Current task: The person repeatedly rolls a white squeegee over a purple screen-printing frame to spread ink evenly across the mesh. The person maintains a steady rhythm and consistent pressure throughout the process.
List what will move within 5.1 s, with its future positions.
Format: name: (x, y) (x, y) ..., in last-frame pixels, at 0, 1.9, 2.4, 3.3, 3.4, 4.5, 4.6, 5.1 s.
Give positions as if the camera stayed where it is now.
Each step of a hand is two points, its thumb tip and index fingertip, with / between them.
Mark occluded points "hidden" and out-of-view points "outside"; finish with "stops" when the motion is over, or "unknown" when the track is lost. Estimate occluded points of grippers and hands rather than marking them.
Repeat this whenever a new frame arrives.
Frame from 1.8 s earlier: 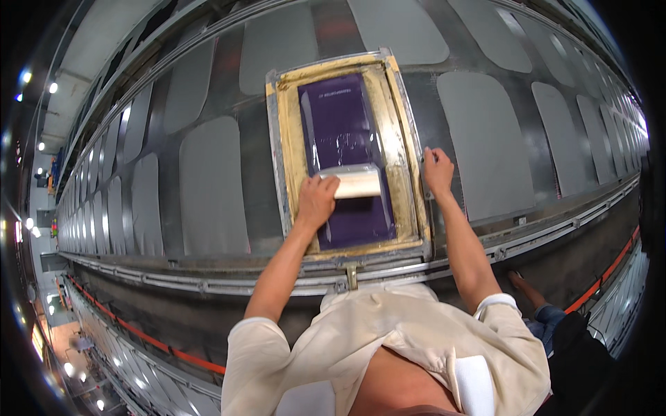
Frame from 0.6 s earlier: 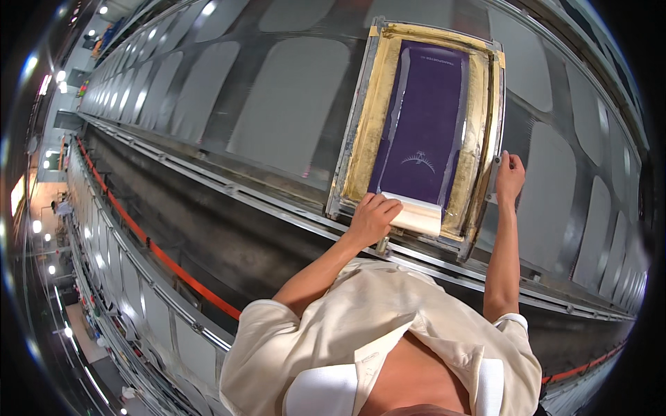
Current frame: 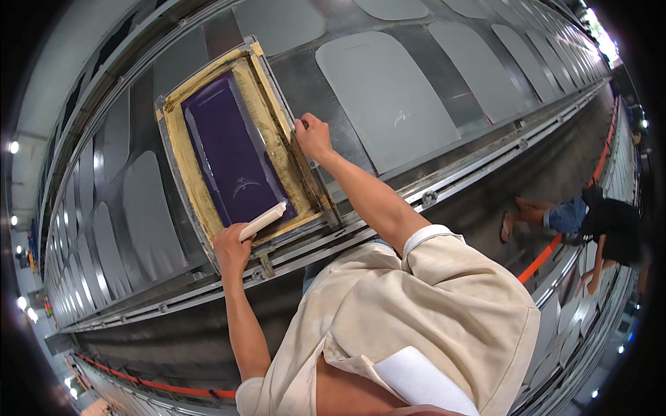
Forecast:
white squeegee: (260, 223) (264, 195) (236, 123) (241, 133) (262, 175) (188, 249) (173, 258) (177, 264)
purple screen-printing frame with yellow border: (241, 154) (247, 158) (247, 158) (247, 158) (247, 158) (181, 193) (168, 203) (177, 202)
left hand: (251, 236)/(247, 226) (253, 204)/(249, 200) (229, 136)/(222, 132) (235, 146)/(228, 140) (253, 187)/(246, 182) (182, 257)/(180, 249) (171, 267)/(168, 260) (170, 272)/(168, 263)
right hand: (297, 119)/(301, 124) (283, 191)/(279, 185) (252, 124)/(252, 116) (256, 132)/(254, 124) (279, 174)/(276, 164) (225, 161)/(233, 160) (203, 174)/(213, 172) (204, 180)/(214, 177)

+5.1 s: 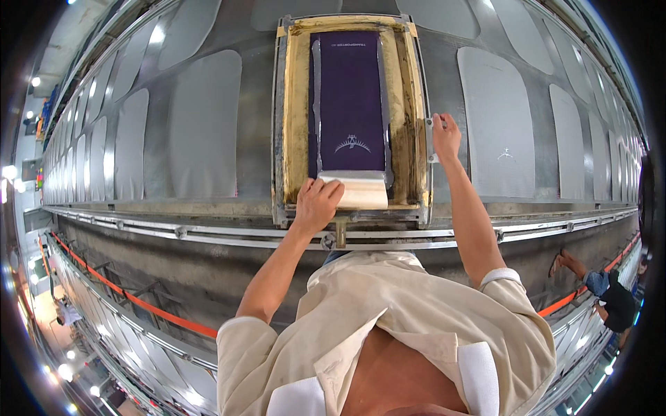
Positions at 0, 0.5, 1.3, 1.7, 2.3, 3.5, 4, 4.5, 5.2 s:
white squeegee: (355, 192) (355, 43) (351, 101) (359, 168) (348, 25) (364, 181) (250, 180) (207, 212) (209, 65)
purple screen-printing frame with yellow border: (351, 113) (349, 117) (349, 117) (349, 117) (349, 117) (355, 112) (254, 115) (221, 126) (214, 128)
left hand: (329, 198)/(339, 186) (338, 51)/(339, 45) (340, 107)/(338, 99) (344, 168)/(343, 163) (340, 34)/(337, 26) (341, 184)/(345, 177) (235, 186)/(236, 178) (196, 217)/(198, 207) (201, 75)/(201, 70)
right hand: (434, 117)/(436, 119) (377, 46)/(376, 31) (369, 108)/(371, 100) (376, 168)/(376, 162) (363, 35)/(366, 26) (437, 114)/(444, 115) (324, 104)/(331, 105) (270, 113)/(279, 115) (208, 68)/(215, 56)

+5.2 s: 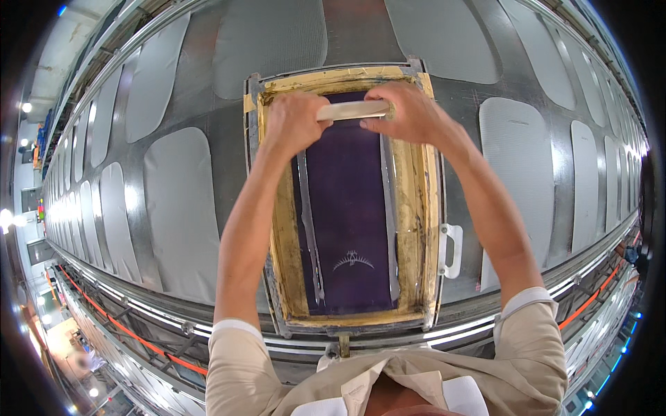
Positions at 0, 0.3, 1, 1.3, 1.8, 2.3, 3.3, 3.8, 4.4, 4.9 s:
white squeegee: (352, 110) (338, 78) (358, 288) (357, 254) (340, 82) (356, 161) (354, 292) (210, 304) (192, 232) (177, 121)
purple screen-printing frame with yellow border: (347, 202) (347, 202) (347, 202) (347, 202) (347, 202) (347, 202) (335, 188) (199, 207) (208, 214) (208, 214)
left hand: (326, 121)/(324, 111) (325, 95)/(321, 82) (341, 290)/(342, 285) (339, 261)/(339, 254) (326, 98)/(320, 83) (340, 176)/(335, 163) (327, 298)/(327, 291) (201, 308)/(199, 303) (178, 232)/(182, 227) (170, 137)/(168, 124)
right hand: (368, 121)/(369, 99) (361, 90)/(364, 77) (375, 287)/(378, 280) (377, 259)/(382, 253) (361, 97)/(365, 84) (375, 173)/(377, 159) (445, 191)/(449, 190) (258, 211)/(267, 210) (249, 215)/(260, 207) (187, 131)/(191, 115)

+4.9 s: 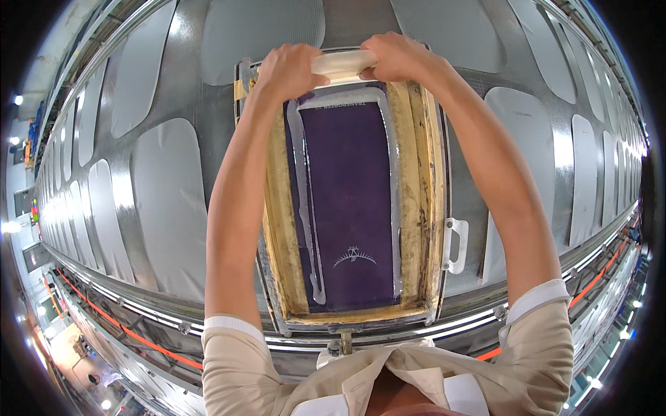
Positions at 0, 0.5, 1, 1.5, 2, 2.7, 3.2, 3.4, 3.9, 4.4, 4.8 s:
white squeegee: (342, 66) (357, 181) (363, 245) (342, 55) (356, 134) (374, 287) (274, 290) (205, 288) (201, 296) (161, 145) (168, 116)
purple screen-printing frame with yellow border: (344, 193) (344, 193) (344, 193) (344, 193) (344, 193) (360, 181) (260, 193) (199, 206) (201, 202) (190, 211) (190, 211)
left hand: (323, 84)/(316, 66) (338, 197)/(332, 183) (343, 253)/(341, 243) (328, 72)/(319, 56) (337, 150)/(330, 132) (345, 292)/(346, 285) (257, 294)/(254, 287) (199, 294)/(194, 287) (190, 295)/(190, 292) (158, 149)/(155, 140) (161, 131)/(159, 117)
right hand: (366, 81)/(366, 64) (379, 192)/(382, 176) (384, 249)/(389, 241) (368, 75)/(372, 60) (378, 150)/(377, 132) (464, 187)/(469, 182) (356, 194)/(364, 194) (262, 203)/(272, 202) (259, 205)/(270, 206) (163, 153)/(167, 130) (179, 125)/(183, 110)

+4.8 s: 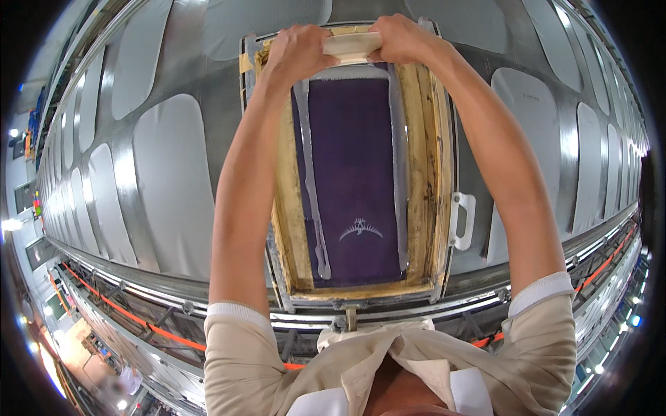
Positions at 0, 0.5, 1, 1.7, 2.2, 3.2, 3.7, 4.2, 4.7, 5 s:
white squeegee: (351, 47) (370, 249) (360, 107) (362, 86) (369, 261) (201, 276) (203, 265) (169, 110) (170, 113) (191, 225)
purple screen-printing frame with yellow border: (350, 170) (350, 170) (350, 170) (350, 170) (350, 170) (188, 184) (202, 180) (198, 184) stops
left hand: (335, 61)/(329, 45) (350, 252)/(349, 244) (342, 124)/(336, 106) (343, 102)/(339, 84) (348, 266)/(348, 262) (193, 281)/(190, 278) (191, 270)/(191, 265) (158, 121)/(155, 114) (163, 129)/(160, 113) (182, 231)/(178, 224)
right hand: (374, 61)/(374, 47) (387, 249)/(388, 240) (384, 122)/(388, 108) (383, 100)/(381, 85) (385, 260)/(391, 241) (249, 183)/(257, 183) (256, 184)/(265, 184) (166, 124)/(168, 98) (181, 120)/(186, 107) (205, 230)/(206, 224)

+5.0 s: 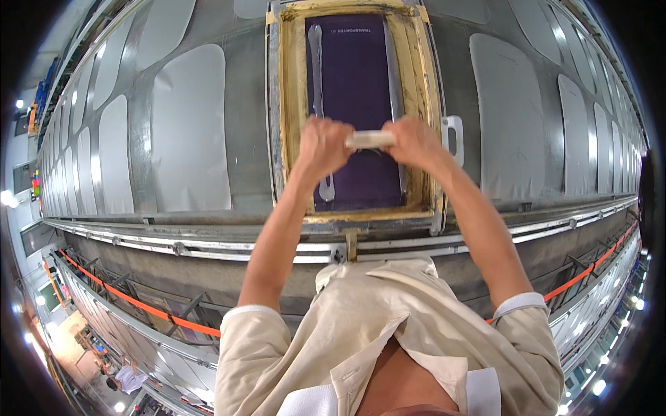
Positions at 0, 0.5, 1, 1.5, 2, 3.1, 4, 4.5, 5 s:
white squeegee: (368, 139) (366, 95) (357, 1) (366, 103) (374, 191) (200, 220) (194, 40) (195, 117) (198, 157)
purple screen-printing frame with yellow border: (356, 110) (356, 110) (356, 110) (356, 110) (356, 110) (207, 124) stops
left hand: (351, 146)/(349, 136) (349, 103)/(346, 92) (344, 11)/outside (348, 113)/(344, 102) (349, 197)/(351, 188) (189, 225)/(188, 218) (186, 54)/(186, 42) (186, 128)/(183, 120) (187, 164)/(184, 157)
right hand: (386, 146)/(389, 139) (385, 105)/(389, 97) (376, 13)/(376, 8) (383, 113)/(384, 105) (447, 104)/(457, 101) (263, 105)/(271, 109) (202, 44)/(207, 33) (206, 123)/(209, 115) (211, 162)/(212, 152)

